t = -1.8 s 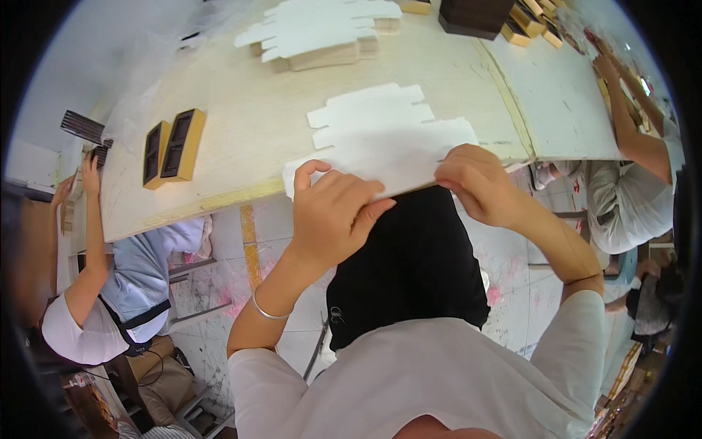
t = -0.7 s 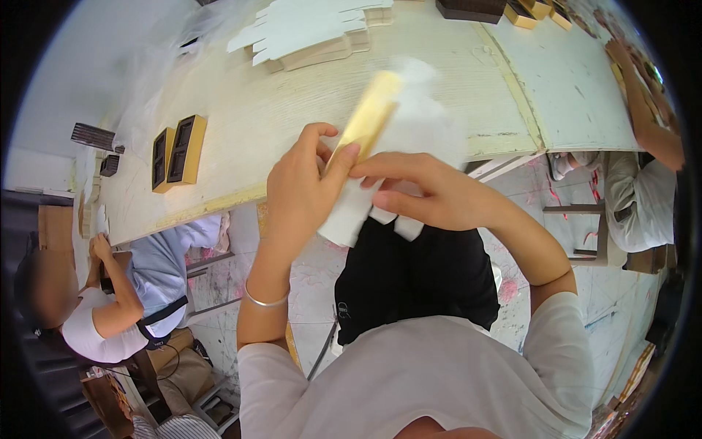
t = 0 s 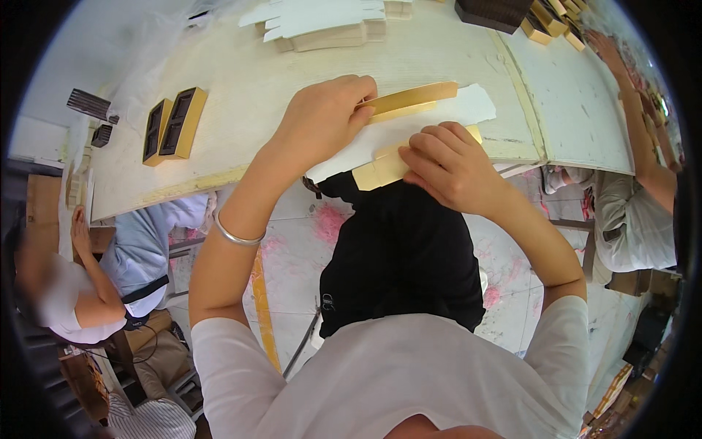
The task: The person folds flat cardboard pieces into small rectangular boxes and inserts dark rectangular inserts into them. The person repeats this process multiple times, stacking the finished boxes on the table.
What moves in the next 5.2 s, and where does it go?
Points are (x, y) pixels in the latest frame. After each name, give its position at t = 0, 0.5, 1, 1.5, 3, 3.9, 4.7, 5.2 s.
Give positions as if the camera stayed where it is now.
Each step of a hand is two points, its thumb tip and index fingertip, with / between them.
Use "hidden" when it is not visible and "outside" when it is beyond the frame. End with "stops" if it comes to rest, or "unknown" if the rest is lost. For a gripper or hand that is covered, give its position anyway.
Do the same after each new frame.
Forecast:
gold and white cardboard box: (397, 134) (376, 129) (386, 134) (391, 120) (404, 115) (390, 122) (384, 109) (391, 104)
left hand: (369, 110)/(361, 103) (352, 120)/(361, 99) (375, 192)/(379, 154) (402, 168)/(390, 144) (378, 169)/(375, 156) (400, 166)/(391, 141) (391, 132)/(386, 113) (383, 155)/(375, 144)
right hand: (418, 170)/(409, 154) (396, 135)/(386, 131) (406, 167)/(414, 152) (407, 162)/(410, 152) (443, 133)/(431, 112) (416, 155)/(416, 142) (406, 146)/(404, 123) (409, 142)/(397, 131)

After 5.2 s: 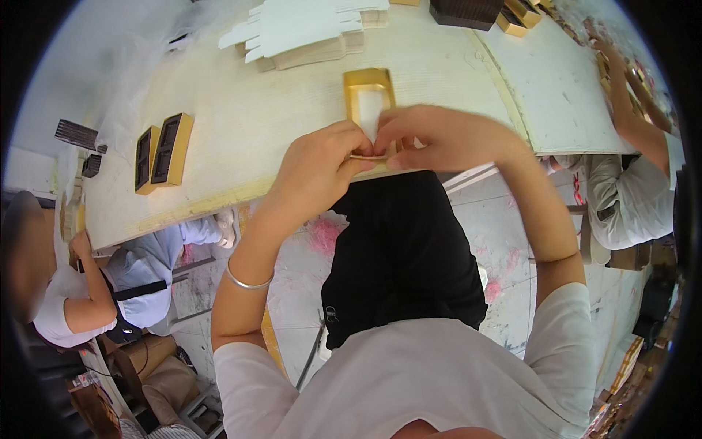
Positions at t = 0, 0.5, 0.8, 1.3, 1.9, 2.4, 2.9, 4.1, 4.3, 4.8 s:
gold and white cardboard box: (371, 113) (383, 121) (383, 122) (391, 109) (382, 123) (392, 153) (382, 160) (374, 157) (470, 219) hidden
dark plastic insert: hidden hidden hidden hidden outside (393, 128) (384, 134) (375, 136) (471, 213) hidden
left hand: (368, 164)/(359, 154) (393, 184)/(367, 161) (380, 164)/(365, 113) (382, 145)/(347, 90) (361, 161)/(333, 96) (366, 169)/(348, 102) (374, 174)/(354, 99) (354, 148)/(342, 82) (237, 303)/(307, 172) unknown
right hand: (391, 148)/(379, 139) (405, 99)/(402, 90) (398, 104)/(396, 94) unknown

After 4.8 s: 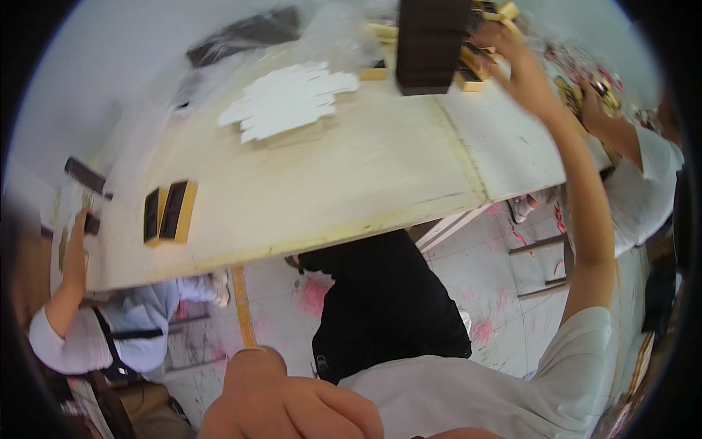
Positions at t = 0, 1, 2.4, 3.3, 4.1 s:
gold and white cardboard box: hidden (280, 97) (336, 188) (366, 212) (357, 210)
left hand: outside (274, 142)/(268, 125) (336, 214)/(326, 208) (337, 203)/(349, 180) (333, 209)/(346, 184)
right hand: (477, 60)/(475, 38) (324, 124)/(317, 114) (360, 200)/(365, 200) (395, 227)/(393, 218) (368, 211)/(365, 211)

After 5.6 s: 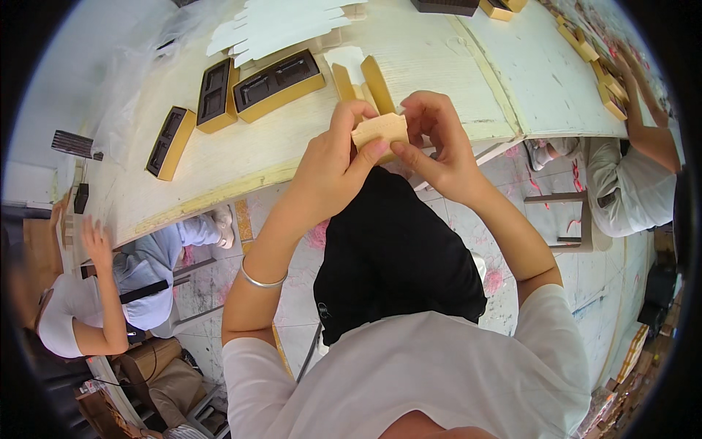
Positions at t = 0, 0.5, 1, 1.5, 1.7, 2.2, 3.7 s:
gold and white cardboard box: (365, 108) (363, 107) (364, 116) (378, 150) (367, 134) (356, 125) (362, 108)
left hand: (386, 137)/(369, 120) (387, 158)/(375, 152) (371, 165)/(364, 134) (364, 209)/(365, 178) (372, 184)/(362, 156) (384, 167)/(375, 155) (370, 149)/(367, 147)
right hand: (394, 148)/(395, 129) (397, 163)/(392, 154) (396, 164)/(378, 149) (423, 177)/(409, 161) (396, 165)/(398, 153) (435, 172)/(396, 142) (391, 152)/(384, 139)

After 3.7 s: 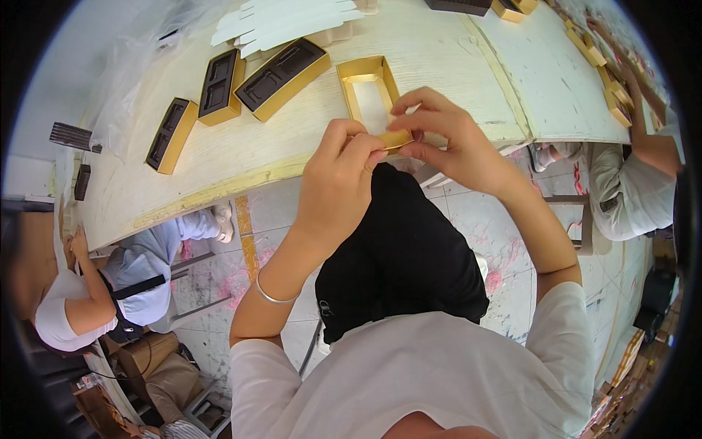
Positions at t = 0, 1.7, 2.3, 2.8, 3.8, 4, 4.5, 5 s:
gold and white cardboard box: (373, 104) (371, 109) (371, 132) (374, 143) (358, 133) (379, 151) hidden hidden
dark plastic insert: hidden hidden (375, 108) (372, 117) (362, 116) (380, 134) hidden hidden
gold box with dark insert: (282, 78) (282, 78) (282, 78) (282, 78) (282, 78) (282, 78) (282, 78) (266, 80)
left hand: (380, 146)/(376, 144) (357, 146)/(328, 75) (358, 152)/(332, 73) (349, 155)/(343, 87) (355, 152)/(346, 86) (365, 165)/(346, 89) outside/(338, 400) (182, 199)/(170, 111)

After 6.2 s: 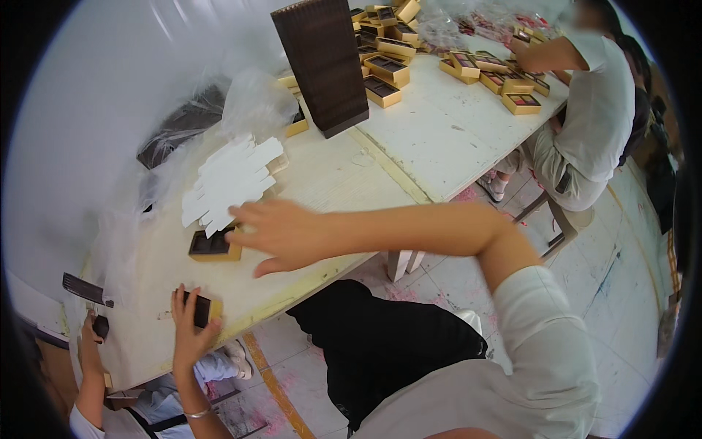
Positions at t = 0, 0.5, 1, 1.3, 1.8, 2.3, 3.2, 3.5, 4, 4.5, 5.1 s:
gold and white cardboard box: (228, 184) (230, 193) (248, 228) (248, 228) (233, 230) (205, 260) (312, 224) (319, 232) (308, 253) (298, 251) (293, 291)
gold box with dark insert: (215, 246) (237, 266) (416, 280) hidden hidden hidden hidden hidden hidden hidden hidden
gold box with dark insert: (202, 312) (234, 327) (394, 391) hidden hidden hidden hidden hidden hidden hidden hidden
left hand: (217, 320)/(195, 289) (258, 349)/(222, 307) (409, 382)/(424, 322) (472, 132)/(442, 54) (279, 255)/(275, 231) (231, 295)/(231, 286) (277, 286)/(273, 277) (297, 271)/(295, 266) (315, 292)/(306, 289) (301, 267)/(287, 258) (284, 268)/(288, 249)
right hand: (261, 272)/(237, 235) (261, 275)/(253, 262) (457, 274)/(436, 262) (482, 17)/outside (309, 210)/(287, 204) (297, 267)/(279, 260) (320, 279)/(319, 269) (326, 266)/(316, 255) (351, 278)/(348, 274) (323, 256)/(318, 248) (345, 275)/(334, 271)

